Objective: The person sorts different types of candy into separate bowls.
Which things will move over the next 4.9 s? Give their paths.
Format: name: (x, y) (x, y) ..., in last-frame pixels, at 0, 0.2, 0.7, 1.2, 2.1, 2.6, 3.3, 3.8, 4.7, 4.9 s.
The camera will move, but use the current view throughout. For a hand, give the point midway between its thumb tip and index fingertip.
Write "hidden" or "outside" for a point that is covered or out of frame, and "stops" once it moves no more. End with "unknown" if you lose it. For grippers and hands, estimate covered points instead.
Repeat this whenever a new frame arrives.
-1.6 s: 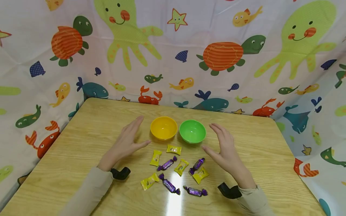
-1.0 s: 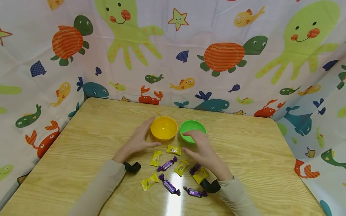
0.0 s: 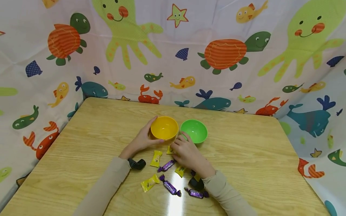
yellow wrapped candy: (170, 150) (170, 149) (177, 138) (169, 125) (161, 131) stops
yellow wrapped candy: (156, 158) (156, 158) (156, 158) (156, 158) (156, 158) (156, 158) (156, 158) (156, 158) (153, 165) (157, 157)
right hand: (173, 151) (173, 149) (175, 137) (168, 126) (163, 131) (163, 127) (158, 155) (157, 158) (157, 161) (159, 156)

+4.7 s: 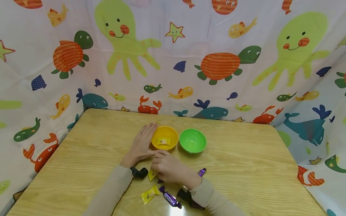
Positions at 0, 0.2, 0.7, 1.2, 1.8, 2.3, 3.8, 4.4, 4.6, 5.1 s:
yellow wrapped candy: (153, 174) (157, 166) (164, 141) (162, 144) stops
yellow wrapped candy: (182, 178) (182, 178) (182, 178) (182, 178) (182, 178) (182, 178) (179, 169) (168, 137) (163, 135) (162, 136)
right hand: (157, 170) (159, 165) (167, 140) (166, 144) (168, 141) (175, 150) (180, 169) (169, 138) (165, 135) (165, 137)

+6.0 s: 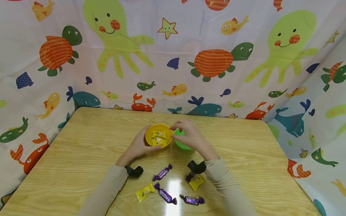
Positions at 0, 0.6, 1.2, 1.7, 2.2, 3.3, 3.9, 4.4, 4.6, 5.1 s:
yellow wrapped candy: (197, 182) (197, 182) (195, 181) (191, 169) (169, 139) (156, 137) stops
right hand: (172, 133) (194, 168) (195, 182) (190, 169) (172, 140) (156, 137) (146, 174) (146, 193) stops

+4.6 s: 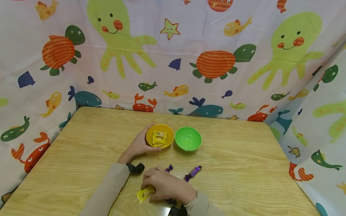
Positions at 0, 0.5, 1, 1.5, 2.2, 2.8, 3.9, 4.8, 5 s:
yellow wrapped candy: (145, 193) (144, 195) (143, 190) (150, 157) (157, 136) stops
purple twist-wrapped candy: (168, 170) (168, 170) (168, 170) (168, 170) (168, 170) (168, 170) (168, 170) (168, 175) (172, 177)
left hand: (159, 135) (159, 135) (159, 136) (158, 135) (159, 136) (159, 136) (158, 122) (188, 134) (190, 134)
right hand: (147, 195) (146, 195) (145, 189) (152, 157) (159, 136) (160, 135) (166, 170) (171, 176) (175, 179)

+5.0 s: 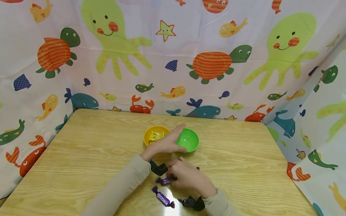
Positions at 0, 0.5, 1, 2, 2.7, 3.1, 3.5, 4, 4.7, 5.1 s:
purple twist-wrapped candy: (166, 181) (177, 180) (190, 164) (192, 137) (186, 143) stops
purple twist-wrapped candy: (163, 198) (163, 198) (163, 198) (163, 198) (163, 198) (163, 198) (163, 198) (163, 198) (157, 195) (157, 202)
right hand: (172, 180) (180, 179) (193, 163) (197, 138) (191, 142) (191, 142) (185, 142) (170, 169) (164, 198) (165, 197)

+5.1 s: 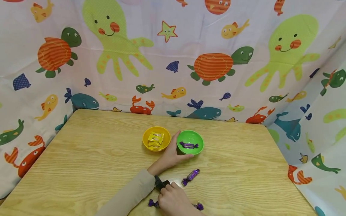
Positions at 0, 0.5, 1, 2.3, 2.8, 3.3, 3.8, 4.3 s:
purple twist-wrapped candy: (157, 204) (161, 200) (180, 160) (187, 149) stops
right hand: (165, 200) (166, 200) (181, 161) (190, 150) (189, 149) (191, 159) (196, 168) (193, 174)

